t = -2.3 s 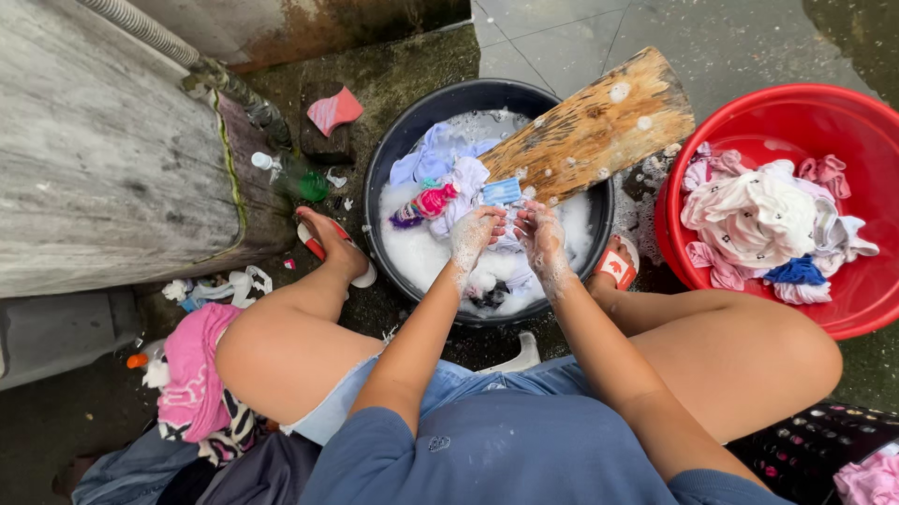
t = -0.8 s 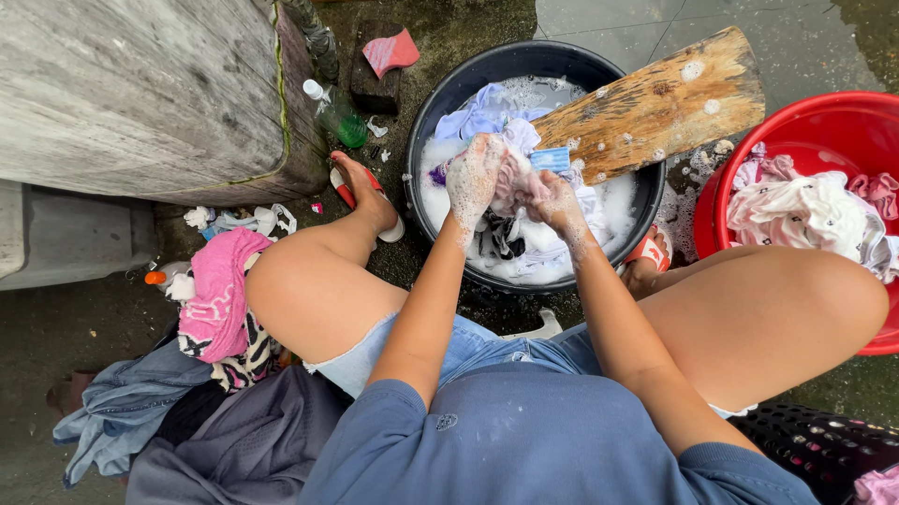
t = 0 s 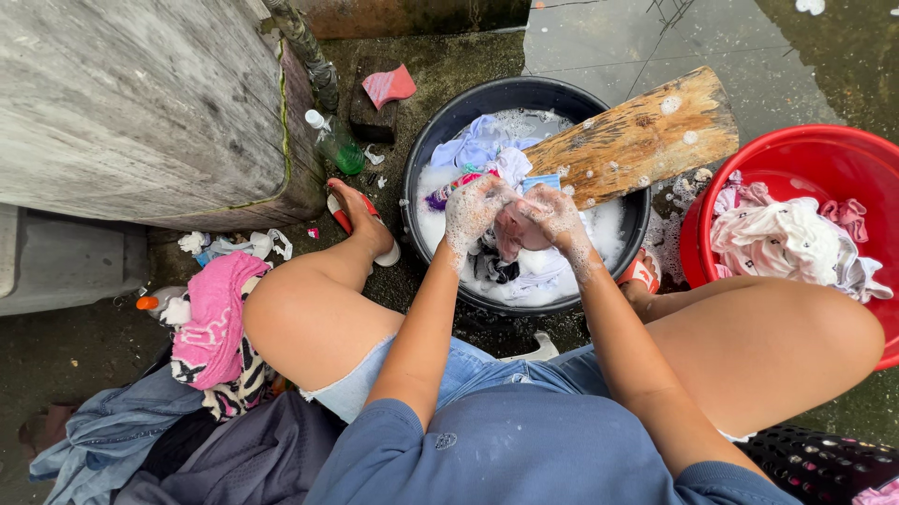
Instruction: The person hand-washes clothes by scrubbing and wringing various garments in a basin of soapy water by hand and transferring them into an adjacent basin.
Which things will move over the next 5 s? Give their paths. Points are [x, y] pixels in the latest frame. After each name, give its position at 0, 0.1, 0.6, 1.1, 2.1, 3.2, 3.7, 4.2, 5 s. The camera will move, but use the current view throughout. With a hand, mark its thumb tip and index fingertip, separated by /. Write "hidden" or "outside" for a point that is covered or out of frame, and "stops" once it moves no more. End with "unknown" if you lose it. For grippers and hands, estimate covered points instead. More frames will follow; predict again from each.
dusty pink garment: [517, 227] [511, 225] [491, 230] [509, 221] [501, 233] [505, 250] [497, 236] [538, 193] [527, 212]
left hand: [513, 197]/[503, 189] [507, 193]/[501, 182] [558, 204]/[552, 192] [469, 173]/[470, 179] [510, 184]/[513, 185] [501, 179]/[496, 178] [543, 207]/[541, 210] [499, 187]/[516, 195] [495, 177]/[501, 182]
right hand: [518, 207]/[524, 205] [519, 224]/[524, 218] [521, 184]/[506, 185] [530, 193]/[519, 195] [520, 191]/[508, 195] [522, 198]/[508, 199] [529, 181]/[508, 191] [568, 169]/[533, 176] [553, 185]/[526, 185]

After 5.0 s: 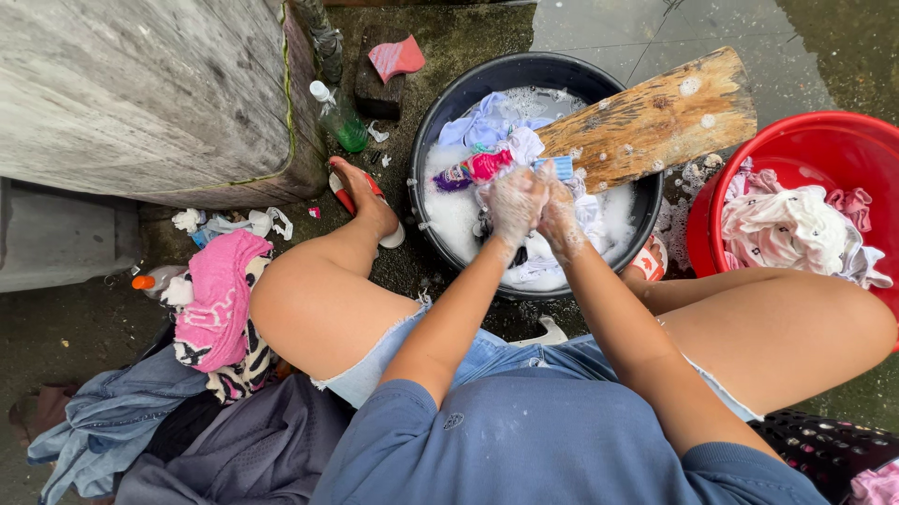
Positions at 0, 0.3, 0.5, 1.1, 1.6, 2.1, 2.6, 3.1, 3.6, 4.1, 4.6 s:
dusty pink garment: [535, 196] [481, 217] [514, 220] [534, 187] [523, 203] [517, 208] [517, 213] [518, 211] [519, 201] [523, 200] [523, 208]
pink bleach bottle with purple label: [472, 171] [472, 171] [472, 171] [472, 171] [472, 171] [472, 171] [474, 152] [484, 107] [477, 96] [455, 112] [466, 178]
left hand: [503, 160]/[509, 165] [514, 166]/[514, 173] [481, 159]/[478, 168] [505, 163]/[509, 157] [525, 171]/[514, 165] [473, 157]/[490, 162] [459, 149]/[469, 150] [487, 128]/[489, 121] [497, 121]/[482, 104] [482, 127]/[456, 111] [473, 160]/[477, 161]
right hand: [563, 169]/[535, 169] [526, 180]/[504, 184] [537, 179]/[521, 192] [571, 155]/[544, 167] [525, 180]/[515, 186] [530, 188]/[522, 183] [534, 207]/[535, 216] [546, 184]/[532, 182] [538, 204]/[543, 159] [558, 178]/[549, 169] [545, 205]/[551, 170]

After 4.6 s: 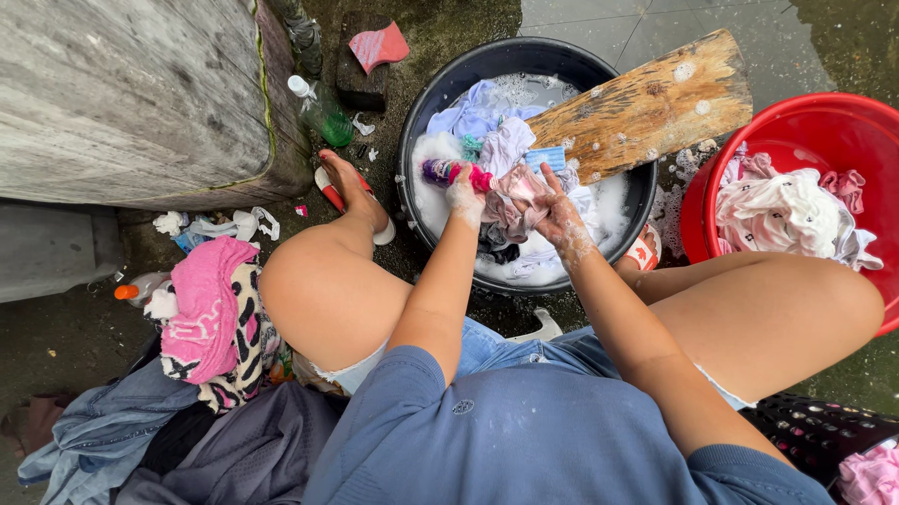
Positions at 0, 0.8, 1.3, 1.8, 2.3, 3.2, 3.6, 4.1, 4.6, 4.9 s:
dusty pink garment: [514, 202] [500, 217] [509, 210] [491, 208] [509, 209] [508, 216] [507, 203] [487, 205] [516, 203] [506, 222]
pink bleach bottle with purple label: [455, 174] [445, 192] stops
left hand: [463, 154]/[467, 155] [536, 166]/[529, 181] [497, 154]/[494, 164] [535, 169]/[533, 169] [486, 151]/[491, 153] [514, 167]/[513, 179] [498, 156]/[506, 170] [520, 169]/[518, 177] [514, 165]/[501, 179] [511, 163]/[500, 175]
right hand: [536, 199]/[542, 164] [524, 163]/[505, 167] [516, 173]/[498, 185] [527, 175]/[505, 175] [542, 161]/[520, 173] [521, 178]/[505, 184] [548, 161]/[526, 170] [519, 172]/[500, 178] [528, 170]/[506, 183] [515, 181]/[493, 194]

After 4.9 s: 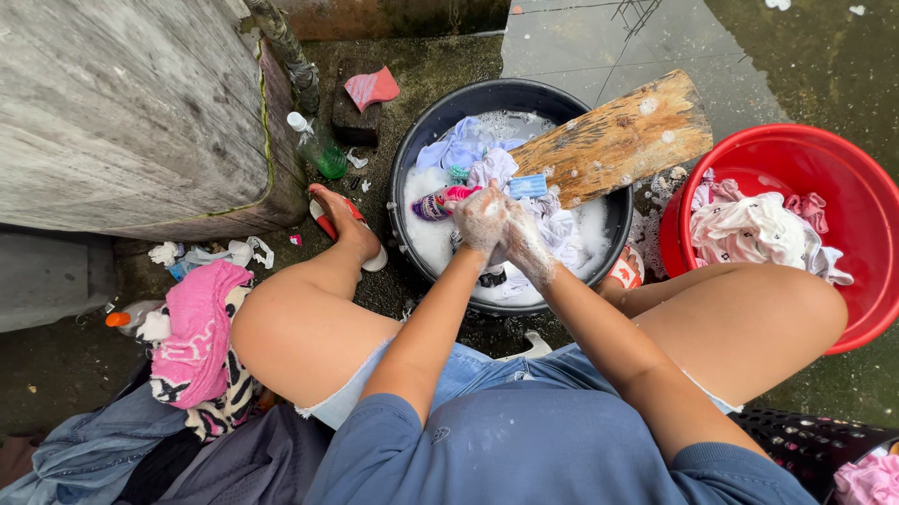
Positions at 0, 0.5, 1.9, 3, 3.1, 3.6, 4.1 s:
dusty pink garment: [497, 236] [479, 222] [494, 217] [512, 197] [508, 195] [502, 200] [511, 207]
left hand: [501, 178]/[491, 190] [528, 185]/[514, 192] [471, 171]/[475, 159] [530, 207]/[529, 188] [529, 199]/[526, 179] [506, 200]/[488, 183] [510, 201]/[505, 176]
right hand: [505, 196]/[485, 209] [504, 187]/[487, 198] [501, 182]/[489, 181] [494, 199]/[497, 190] [486, 183]/[487, 180] [538, 174]/[521, 172] [513, 183]/[510, 187]

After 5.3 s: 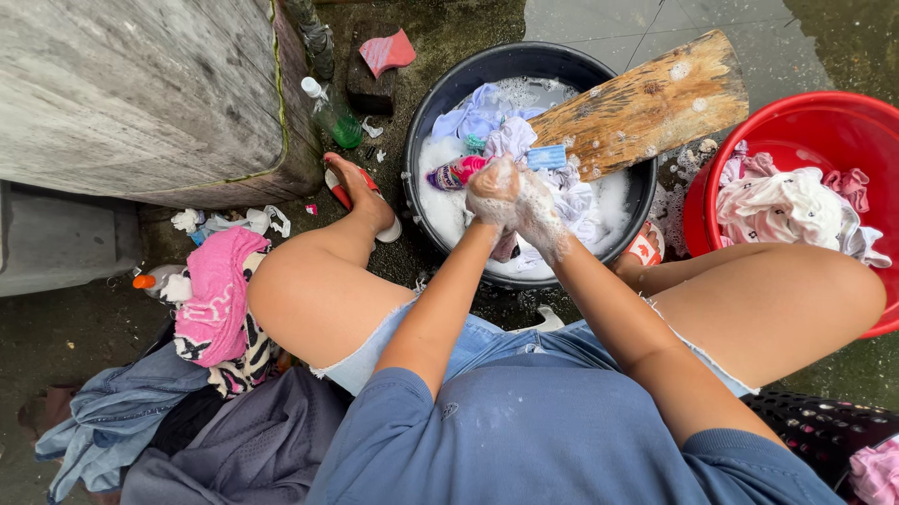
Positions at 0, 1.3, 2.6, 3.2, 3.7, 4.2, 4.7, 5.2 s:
dusty pink garment: [508, 217] [506, 211] [485, 217] [530, 196] [493, 220] [527, 213] [501, 213] [524, 180]
left hand: [516, 154]/[512, 166] [504, 153]/[498, 166] [564, 182]/[538, 166] [548, 175]/[541, 165] [527, 171]/[511, 160] [579, 199]/[566, 178] [501, 145]/[489, 134] [512, 156]/[515, 154]
right hand: [519, 167]/[503, 176] [528, 176]/[509, 184] [535, 172]/[516, 182] [540, 153]/[521, 173] [524, 166]/[507, 171] [592, 182]/[546, 155] [511, 189]/[498, 195] [558, 146]/[539, 150]

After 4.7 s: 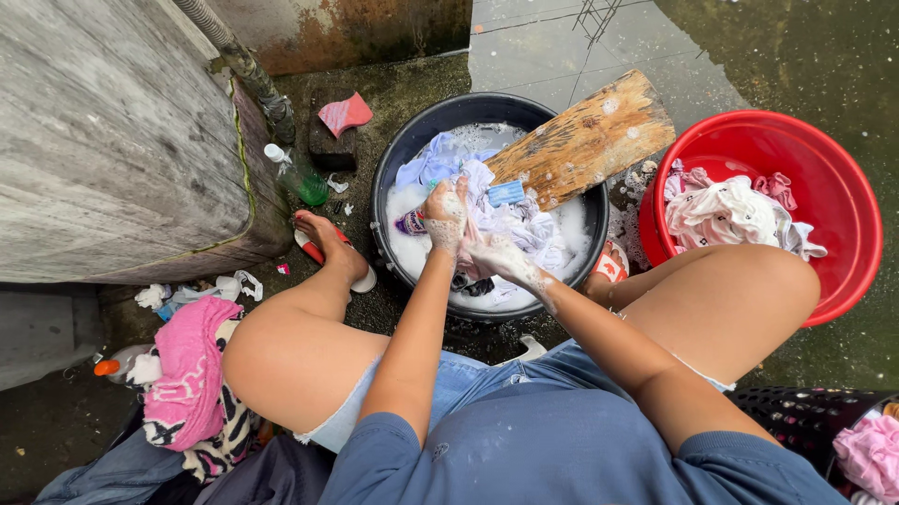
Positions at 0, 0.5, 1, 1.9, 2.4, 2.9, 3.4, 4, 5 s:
dusty pink garment: [469, 245] [489, 214] [500, 221] [495, 218] [507, 214] [591, 192] [788, 151] stops
black and grey garment: [473, 283] [473, 283] [473, 283] [473, 283] [473, 283] [473, 283] [473, 283] [473, 283] [501, 236]
left hand: [464, 186]/[453, 177] [475, 194]/[478, 192] [472, 203]/[497, 201] [499, 212]/[488, 210] [499, 214]/[496, 187] [567, 176]/[573, 166] [712, 139]/[716, 136] [654, 182]/[658, 169] [487, 248]/[474, 236]
right hand: [478, 224]/[467, 232] [517, 181]/[500, 187] [466, 204]/[474, 183] [522, 188]/[514, 198] [519, 194]/[519, 193] [615, 181]/[602, 176] [792, 203]/[780, 188] [669, 204]/[668, 198] [525, 226]/[519, 223]

